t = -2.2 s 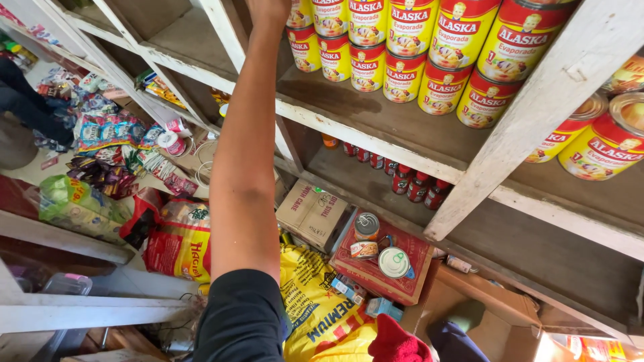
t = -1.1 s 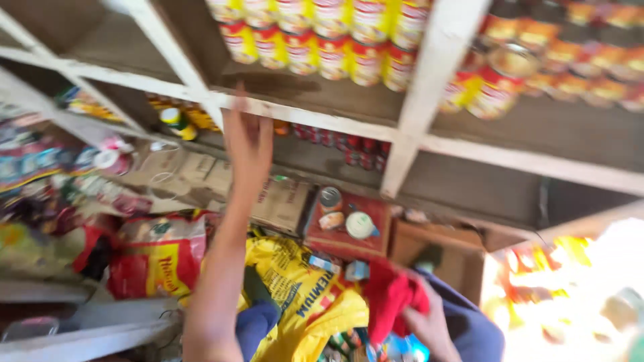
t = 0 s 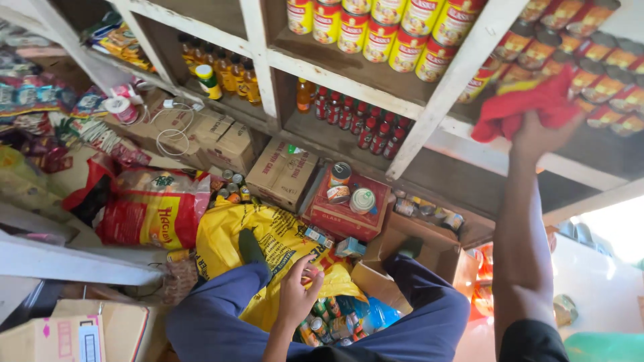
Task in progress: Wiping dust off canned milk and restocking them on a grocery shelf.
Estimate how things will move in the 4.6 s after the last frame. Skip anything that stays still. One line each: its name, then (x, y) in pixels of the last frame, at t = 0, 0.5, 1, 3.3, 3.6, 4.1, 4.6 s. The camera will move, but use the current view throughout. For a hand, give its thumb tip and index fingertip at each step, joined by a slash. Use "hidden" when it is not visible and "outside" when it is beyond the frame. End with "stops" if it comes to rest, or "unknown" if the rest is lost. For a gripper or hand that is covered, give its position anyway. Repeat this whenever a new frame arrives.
red cloth: (525, 107) (429, 283) (374, 305) hidden hidden hidden (387, 286)
large red and yellow Alaska milk can: (519, 89) (400, 252) (327, 284) (304, 290) (337, 303) (319, 303) (333, 307)
left hand: (321, 273)/(313, 255) (390, 265)/(393, 226) (339, 309)/(309, 251) (307, 298)/(284, 262) (340, 307)/(324, 275) (331, 318)/(312, 269) (342, 318)/(334, 279)
right hand: (530, 105)/(578, 98) (431, 260)/(440, 239) (356, 295)/(375, 270) unknown

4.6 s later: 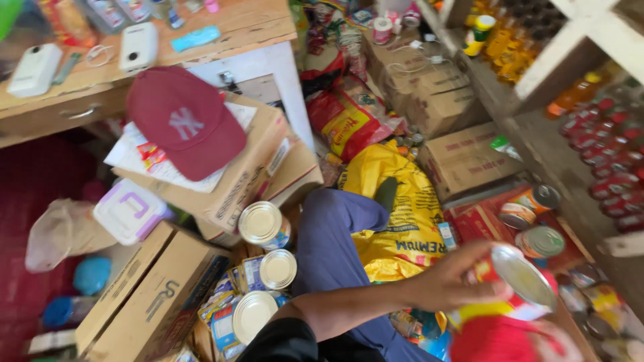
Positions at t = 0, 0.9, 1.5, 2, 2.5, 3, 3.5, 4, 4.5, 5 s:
red cloth: (498, 340) outside (514, 354) (533, 341) (519, 340) (523, 347) (510, 361) (463, 321) (495, 296) (575, 319)
large red and yellow Alaska milk can: (503, 287) (490, 331) (482, 331) (493, 329) (494, 331) (496, 319) (506, 304) (476, 258) (493, 251) (468, 247)
left hand: (507, 302)/(513, 270) (501, 344)/(519, 303) outside/(520, 314) outside/(538, 314) outside/(537, 318) outside/(534, 277) (515, 330)/(524, 264) (466, 224)/(475, 202) (497, 229)/(504, 230) (474, 242)/(461, 213)
right hand: (525, 354)/(536, 351) (518, 353)/(545, 354) (490, 355)/(512, 337) outside/(508, 358) outside/(508, 353) (538, 347)/(560, 331) (554, 351)/(567, 312) (471, 326)/(515, 338) (487, 290)/(543, 285) (590, 332)/(629, 321)

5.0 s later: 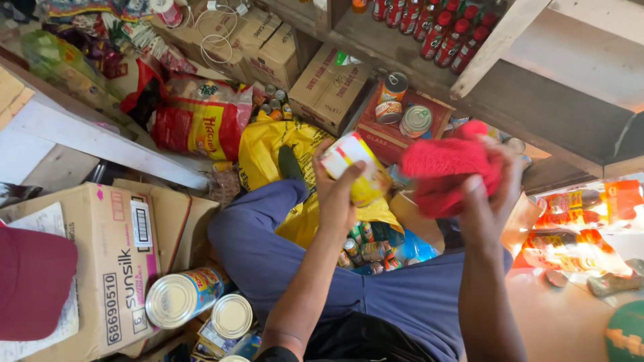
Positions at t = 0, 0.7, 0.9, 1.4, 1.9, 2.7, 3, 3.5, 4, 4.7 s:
red cloth: (450, 173) (405, 239) (445, 229) (433, 196) (482, 213) (426, 247) (462, 229) (449, 229) (423, 238) (420, 222)
large red and yellow Alaska milk can: (355, 169) (380, 193) (390, 213) (404, 220) (421, 232) (402, 206) (415, 223) (404, 214) (360, 156) (398, 174)
left hand: (354, 163)/(331, 144) (393, 203)/(367, 160) (398, 231)/(390, 179) (424, 244)/(404, 186) (421, 249)/(418, 187) (415, 232)/(385, 160) (425, 259)/(414, 187) (407, 231)/(405, 173) (318, 123)/(365, 109) (395, 156)/(399, 123)
right hand: (464, 176)/(480, 146) (386, 214)/(415, 174) (393, 220)/(407, 178) (460, 188)/(438, 178) (473, 269)/(505, 203) (411, 252)/(431, 236) (468, 239)/(475, 214) (447, 227)/(447, 210) (444, 220)/(433, 206) (418, 213)/(426, 197)

